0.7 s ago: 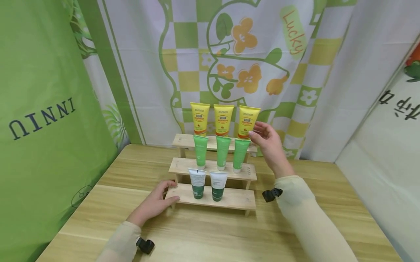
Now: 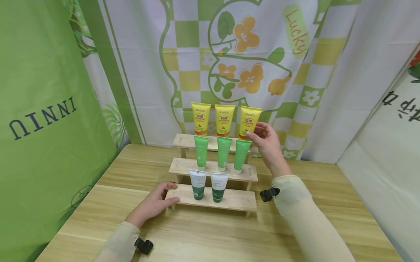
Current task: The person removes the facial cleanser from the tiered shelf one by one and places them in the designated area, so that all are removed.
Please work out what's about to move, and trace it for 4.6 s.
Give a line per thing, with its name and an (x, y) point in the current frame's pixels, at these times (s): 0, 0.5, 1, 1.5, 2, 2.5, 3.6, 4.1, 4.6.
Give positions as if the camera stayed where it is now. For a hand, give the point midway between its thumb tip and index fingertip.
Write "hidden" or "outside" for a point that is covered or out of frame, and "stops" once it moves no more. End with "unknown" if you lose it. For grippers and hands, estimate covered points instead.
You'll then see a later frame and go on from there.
yellow cleanser tube: (248, 123) (248, 123) (253, 123) (263, 128) (271, 131) (276, 136) (305, 152) (317, 159) (326, 167)
right hand: (253, 128) (252, 128) (257, 127) (268, 128) (275, 132) (279, 137) (310, 154) (322, 160) (330, 166)

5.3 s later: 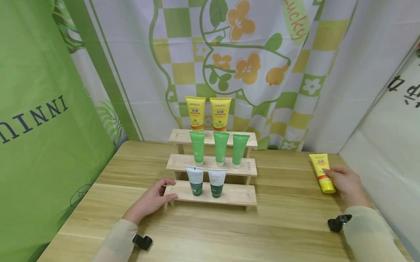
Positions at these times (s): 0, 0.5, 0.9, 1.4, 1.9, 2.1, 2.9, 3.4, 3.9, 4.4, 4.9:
right hand: (329, 168) (328, 171) (329, 172) (333, 171) (326, 156) (313, 149) (275, 134) (254, 122) (238, 119) (230, 118) (228, 117)

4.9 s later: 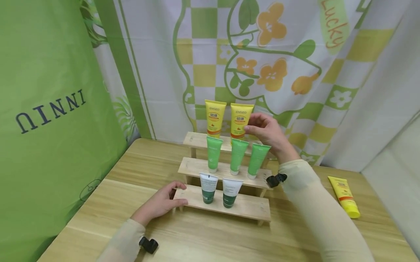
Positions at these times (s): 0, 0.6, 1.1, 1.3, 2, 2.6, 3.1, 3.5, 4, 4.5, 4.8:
yellow cleanser tube: (240, 121) (239, 121) (244, 121) (247, 121) (263, 125) (286, 132) (300, 138) (306, 146) (315, 157) (326, 169) (329, 175)
right hand: (247, 124) (246, 123) (251, 123) (254, 122) (271, 125) (293, 131) (308, 137) (313, 146) (322, 156) (332, 166) (336, 172)

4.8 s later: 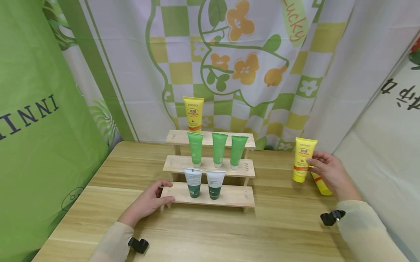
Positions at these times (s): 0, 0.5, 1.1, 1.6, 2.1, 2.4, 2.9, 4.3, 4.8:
yellow cleanser tube: (303, 159) (301, 166) (299, 170) (298, 172) (300, 174) (296, 176) stops
right hand: (309, 156) (306, 161) (303, 164) (304, 166) (309, 163) (310, 157) (285, 141) (206, 106) (202, 109)

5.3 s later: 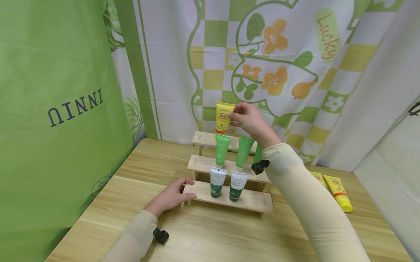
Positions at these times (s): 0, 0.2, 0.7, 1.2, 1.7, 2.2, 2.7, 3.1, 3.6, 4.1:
yellow cleanser tube: (223, 119) (223, 119) (236, 117) (261, 114) (301, 121) (315, 146) (311, 169) (309, 178) (307, 180) (305, 182)
right hand: (231, 114) (232, 113) (246, 109) (274, 106) (313, 110) (325, 135) (320, 157) (315, 164) (313, 166) (308, 170)

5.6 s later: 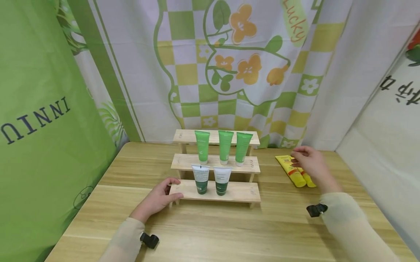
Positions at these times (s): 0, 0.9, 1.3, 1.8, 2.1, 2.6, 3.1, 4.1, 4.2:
light green cleanser tube: (242, 148) (242, 148) (242, 148) (242, 148) (242, 148) (242, 148) (249, 152) (282, 162) (284, 162)
right hand: (293, 151) (255, 152) (251, 149) (249, 148) (248, 148) (248, 148) (254, 152) (287, 162) (289, 162)

